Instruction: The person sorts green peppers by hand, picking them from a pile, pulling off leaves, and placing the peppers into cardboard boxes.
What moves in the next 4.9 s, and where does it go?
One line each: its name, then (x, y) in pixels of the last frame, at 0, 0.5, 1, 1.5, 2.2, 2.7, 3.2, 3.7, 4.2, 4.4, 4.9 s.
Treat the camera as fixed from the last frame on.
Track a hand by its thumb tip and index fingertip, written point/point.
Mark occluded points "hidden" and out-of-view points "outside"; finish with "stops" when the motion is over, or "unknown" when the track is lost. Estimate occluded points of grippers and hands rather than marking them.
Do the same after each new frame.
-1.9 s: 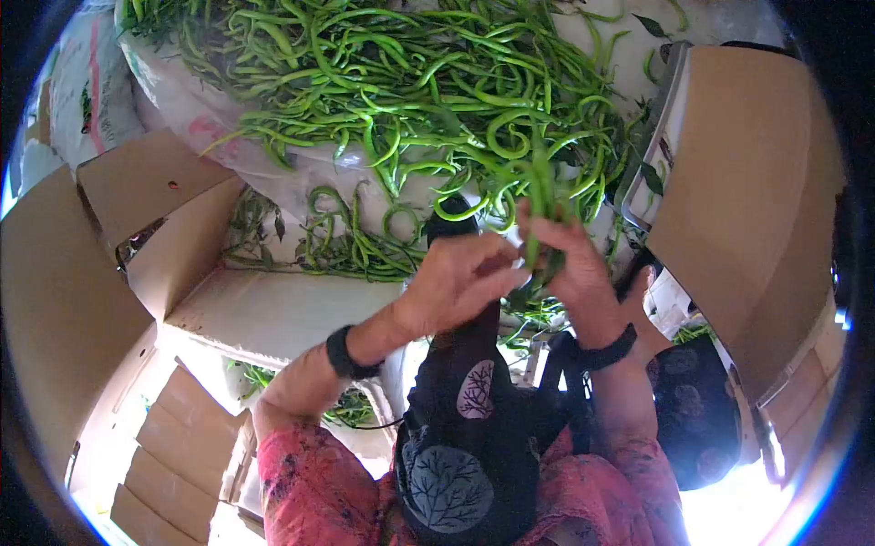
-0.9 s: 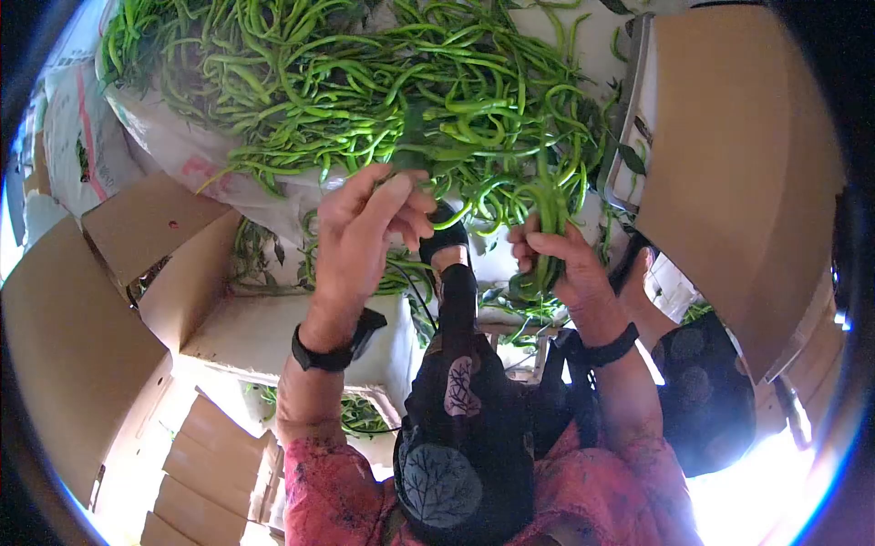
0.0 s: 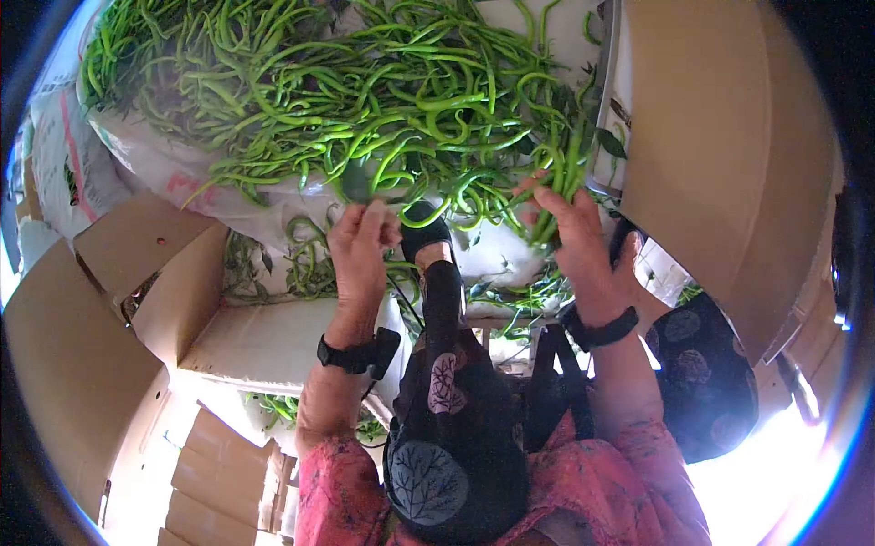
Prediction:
bunch of green peppers: (558, 194) (547, 207) (533, 220) (555, 215) (561, 195) (529, 212) (513, 215) (557, 199) (548, 183) (497, 197) (558, 187)
left hand: (378, 198)/(390, 213) (431, 142)/(426, 117) (388, 203)/(386, 202) (421, 161)/(422, 142) (448, 130)/(451, 87) (217, 82)/(169, 95) (373, 142)/(364, 71) (218, 33)/(202, 25) (249, 114)/(250, 120) (435, 185)/(428, 194) (467, 49)/(453, 52)
right hand: (547, 184)/(538, 183) (532, 204)/(526, 201) (511, 243)/(506, 236) (542, 221)/(530, 213) (548, 215)/(544, 200) (521, 225)/(518, 211) (503, 223)/(499, 209) (553, 194)/(553, 184) (533, 196)/(534, 192) (465, 226)/(472, 209) (550, 221)/(531, 199)

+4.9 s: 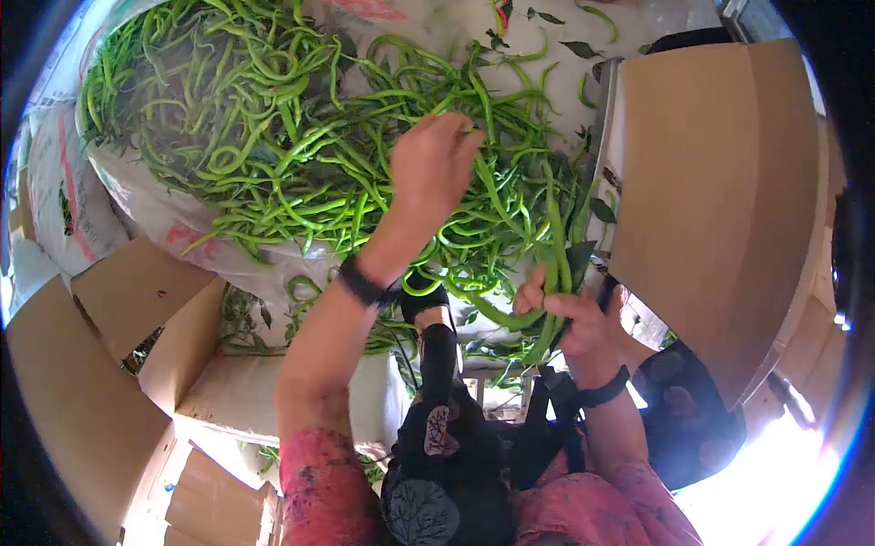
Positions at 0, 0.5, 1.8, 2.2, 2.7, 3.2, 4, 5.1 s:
bunch of green peppers: (558, 273) (563, 257) (497, 275) (527, 285) (533, 282) (546, 292) (608, 271) (600, 310)
long green pepper: hidden hidden hidden hidden hidden hidden (392, 281) (485, 186)
left hand: (479, 136)/(464, 136) (498, 123)/(473, 128) (456, 276)/(444, 263) (353, 239)/(351, 228) (438, 235)/(440, 190) (335, 247)/(336, 209) (370, 290)/(384, 243) (449, 252)/(444, 244)
right hand: (550, 305)/(533, 283) (557, 256)/(553, 243) (486, 276)/(486, 253) (517, 278)/(511, 261) (541, 281)/(516, 256) (550, 282)/(532, 257) (581, 280)/(587, 252) (614, 291)/(588, 268)

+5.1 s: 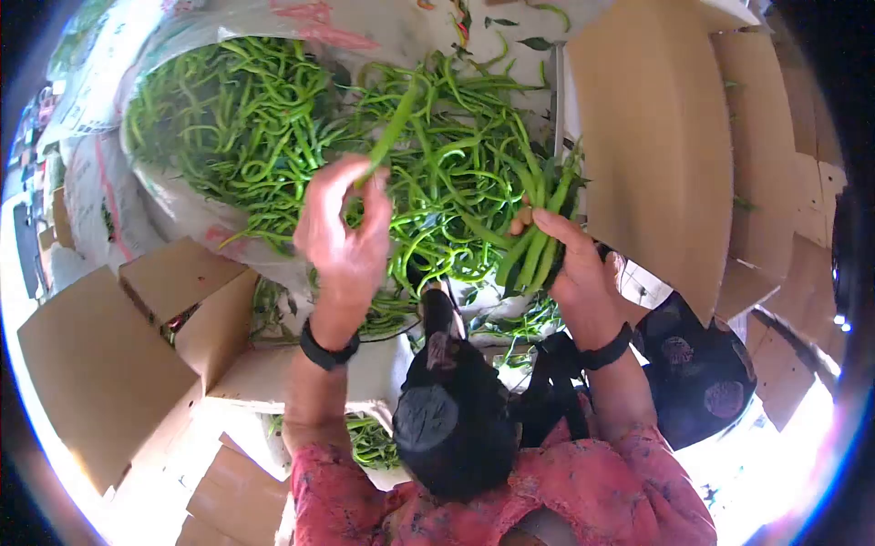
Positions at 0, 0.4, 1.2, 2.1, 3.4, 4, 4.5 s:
bunch of green peppers: (539, 235) (455, 448) hidden hidden hidden hidden hidden
bunch of straight green peppers: hidden hidden hidden hidden (378, 161) (469, 202) (467, 230)
long green pepper: (391, 132) outside hidden hidden hidden hidden hidden
left hand: (381, 177)/(368, 164) outside (420, 539)/(421, 532) (284, 191)/(260, 181) (291, 209)/(288, 166) (313, 202)/(309, 183) (401, 165)/(395, 151)
right hand: (543, 214)/(524, 203) (452, 492)/(406, 387) outside/(281, 514) (375, 168)/(375, 171) (361, 171)/(366, 168) (479, 227)/(477, 219) (485, 253)/(473, 253)

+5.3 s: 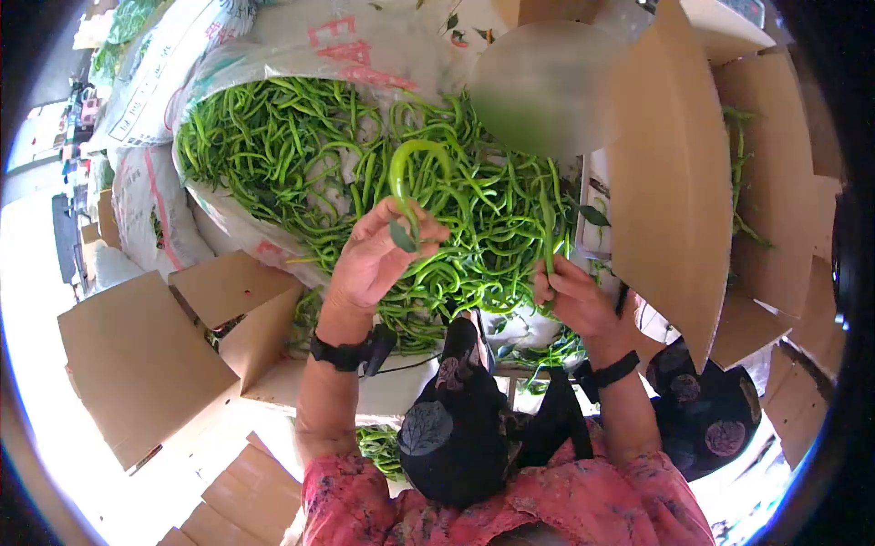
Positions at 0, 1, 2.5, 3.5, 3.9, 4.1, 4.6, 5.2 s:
bunch of straight green peppers: (548, 239) (522, 261) (520, 236) (519, 243) (504, 247) (499, 250) (500, 254) (499, 266)
yellow-tipped green pepper: (309, 259) (309, 259) (309, 259) (309, 259) (309, 259) (309, 259) (321, 257) (212, 257)
left hand: (397, 226)/(417, 210) (310, 220)/(313, 216) (427, 229)/(422, 226) (433, 258)/(433, 252) (378, 252)/(370, 245) (403, 257)/(400, 255) (309, 254)/(309, 253) (178, 259)/(181, 242)
right hand: (555, 276)/(537, 266) (520, 276)/(508, 275) (505, 250)/(502, 250) (504, 265)/(509, 257) (495, 271)/(494, 266) (488, 273)/(489, 270) (489, 275)/(491, 272) (481, 292)/(484, 290)

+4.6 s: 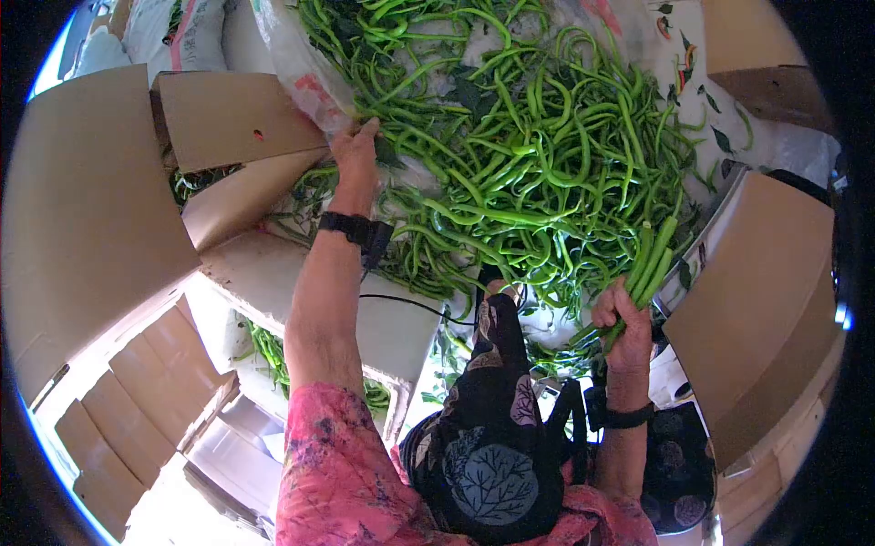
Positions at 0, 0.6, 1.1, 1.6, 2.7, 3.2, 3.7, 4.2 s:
bunch of straight green peppers: (643, 277) (673, 310) (798, 396) hidden hidden hidden hidden hidden
yellow-tipped green pepper: (383, 131) (329, 9) hidden hidden (237, 394) hidden hidden hidden
left hand: (371, 120)/(369, 118) outside unknown
right hand: (621, 291)/(616, 285) (644, 328)/(637, 321) (752, 432)/(743, 407) unknown

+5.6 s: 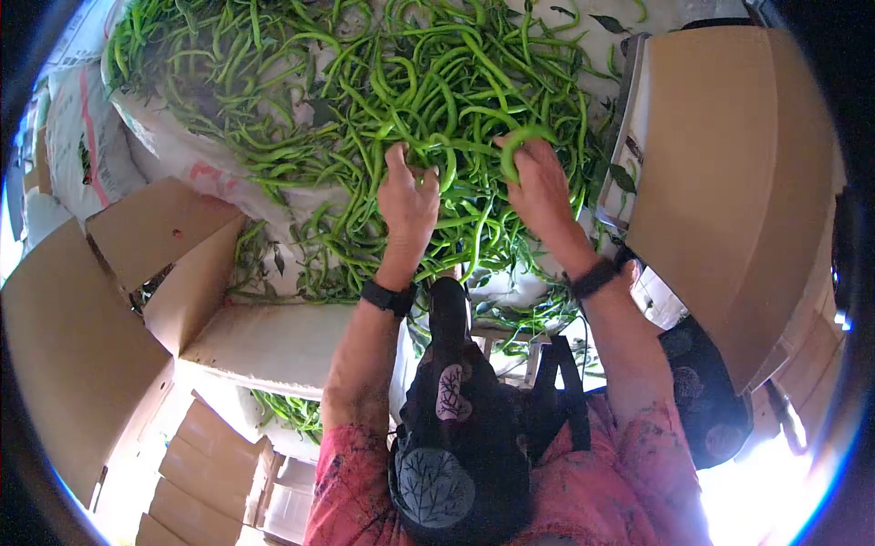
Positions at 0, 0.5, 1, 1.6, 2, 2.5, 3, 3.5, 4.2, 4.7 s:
handful of curly green peppers: (427, 153) (434, 112) (420, 78) (418, 106) (428, 163) (481, 170) hidden hidden hidden outside
small bunch of green peppers: (517, 147) (593, 169) (592, 82) (556, 72) (530, 147) (529, 163) (712, 494) hidden outside hidden
left hand: (427, 169)/(408, 146) (444, 134)/(444, 113) (440, 124)/(420, 110) (442, 145)/(430, 102) (453, 184)/(438, 152) (543, 228)/(511, 151) unknown
right hand: (514, 175)/(505, 146) (572, 179)/(576, 175) (570, 102)/(589, 101) (535, 110)/(535, 86) (523, 171)/(532, 154) (516, 210)/(518, 165) (590, 531)/outside unknown

